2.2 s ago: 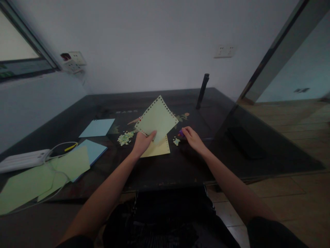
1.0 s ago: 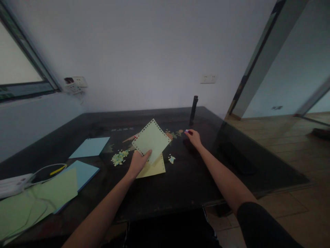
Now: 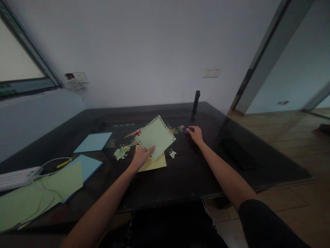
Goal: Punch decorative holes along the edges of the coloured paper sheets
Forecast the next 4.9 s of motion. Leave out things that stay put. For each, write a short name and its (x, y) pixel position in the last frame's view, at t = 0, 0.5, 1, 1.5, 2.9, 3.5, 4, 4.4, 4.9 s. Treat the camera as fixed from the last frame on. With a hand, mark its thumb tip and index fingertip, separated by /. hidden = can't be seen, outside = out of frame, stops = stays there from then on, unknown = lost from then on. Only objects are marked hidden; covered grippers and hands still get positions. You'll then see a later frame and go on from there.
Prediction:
light green punched paper sheet: (156, 137) (158, 139) (166, 138) (190, 141) (197, 149) (193, 150) stops
left hand: (154, 147)/(154, 142) (157, 149)/(156, 143) (155, 144)/(154, 145) (178, 142)/(180, 141) (188, 156)/(188, 150) (151, 146)/(152, 144) (144, 154)/(144, 148) (144, 152)/(144, 146) (145, 149)/(145, 143)
right hand: (188, 129)/(188, 128) (174, 129)/(172, 132) (177, 135)/(179, 135) (201, 139)/(202, 137) (206, 147)/(204, 144) (181, 140)/(179, 138) (158, 151)/(159, 142) stops

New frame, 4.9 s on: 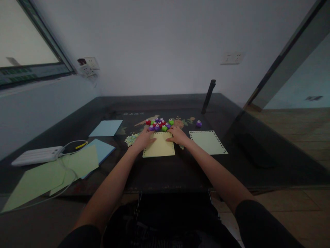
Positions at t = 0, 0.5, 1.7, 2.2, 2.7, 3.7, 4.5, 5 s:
yellow punched paper sheet: (159, 145) (159, 144) (166, 130) (165, 129) (166, 130) (189, 122) (191, 121) (193, 118)
red craft punch: (148, 123) (148, 123) (148, 123) (148, 123) (148, 123) (146, 122) (141, 119) (164, 122)
left hand: (155, 139)/(155, 132) (155, 139)/(152, 132) (157, 130)/(157, 131) (156, 129)/(156, 132) (157, 131)/(157, 133) (148, 122)/(146, 121) (144, 120)/(143, 117) (163, 118)/(165, 115)
right hand: (166, 140)/(166, 132) (167, 140)/(168, 130) (175, 123)/(180, 125) (174, 129)/(176, 131) (174, 133)/(177, 135) (192, 131)/(193, 129) (193, 129)/(194, 128) (193, 128)/(195, 126)

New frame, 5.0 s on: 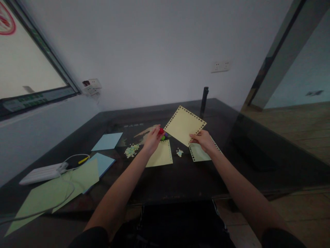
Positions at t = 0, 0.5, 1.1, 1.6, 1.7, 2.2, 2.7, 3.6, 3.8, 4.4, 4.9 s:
yellow punched paper sheet: (185, 125) (185, 122) (182, 122) (182, 122) (181, 122) (178, 125) stops
red craft punch: (161, 132) (174, 146) (178, 147) stops
left hand: (159, 128)/(161, 125) (178, 146)/(176, 143) (181, 148)/(179, 144) stops
right hand: (189, 135)/(190, 133) (188, 133)/(191, 132) (186, 134)/(187, 133) (185, 134)/(187, 133) (185, 134)/(186, 133) (181, 138)/(182, 138) (179, 140)/(183, 142) stops

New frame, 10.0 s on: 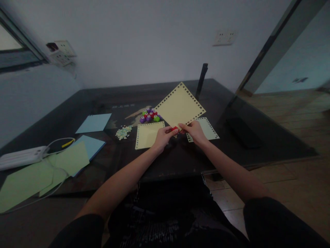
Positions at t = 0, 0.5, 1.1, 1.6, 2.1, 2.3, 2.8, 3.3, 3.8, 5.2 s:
yellow punched paper sheet: (180, 107) (180, 107) (180, 107) (181, 106) (180, 107) (181, 106) (181, 106) (186, 104) (187, 103) (225, 96)
red craft punch: (174, 129) (175, 128) (175, 128) (175, 128) (174, 129) (174, 128) (176, 129) (176, 131) (173, 132) (173, 117)
left hand: (180, 130)/(179, 131) (180, 130)/(180, 131) (180, 130)/(180, 131) (180, 129)/(179, 131) (180, 130)/(178, 132) (180, 129)/(179, 131) (180, 131)/(180, 126) (180, 133)/(177, 126) (174, 136)/(176, 124) (176, 118)/(175, 115)
right hand: (178, 124)/(180, 127) (178, 124)/(180, 128) (178, 124)/(180, 128) (178, 124)/(180, 128) (178, 124)/(180, 128) (178, 124)/(180, 128) (179, 123)/(181, 127) (181, 120)/(183, 124) (183, 119)/(185, 122) (216, 112)/(217, 115)

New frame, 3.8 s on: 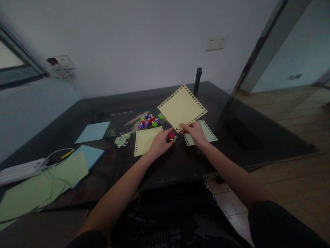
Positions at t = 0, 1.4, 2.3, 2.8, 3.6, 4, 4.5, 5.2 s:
yellow punched paper sheet: (183, 108) (219, 99) (213, 104) (209, 106) (195, 121) (197, 128) (198, 132) (197, 133)
red craft punch: (171, 136) (169, 122) (179, 116) (183, 113) stops
left hand: (172, 141)/(173, 129) (173, 123)/(172, 120) unknown
right hand: (179, 124)/(181, 126) (211, 115)/(213, 118) (213, 118)/(214, 120) (212, 120)/(212, 122) (205, 125)/(204, 125) (209, 126)/(209, 120) (210, 131)/(208, 128) (210, 133)/(208, 131)

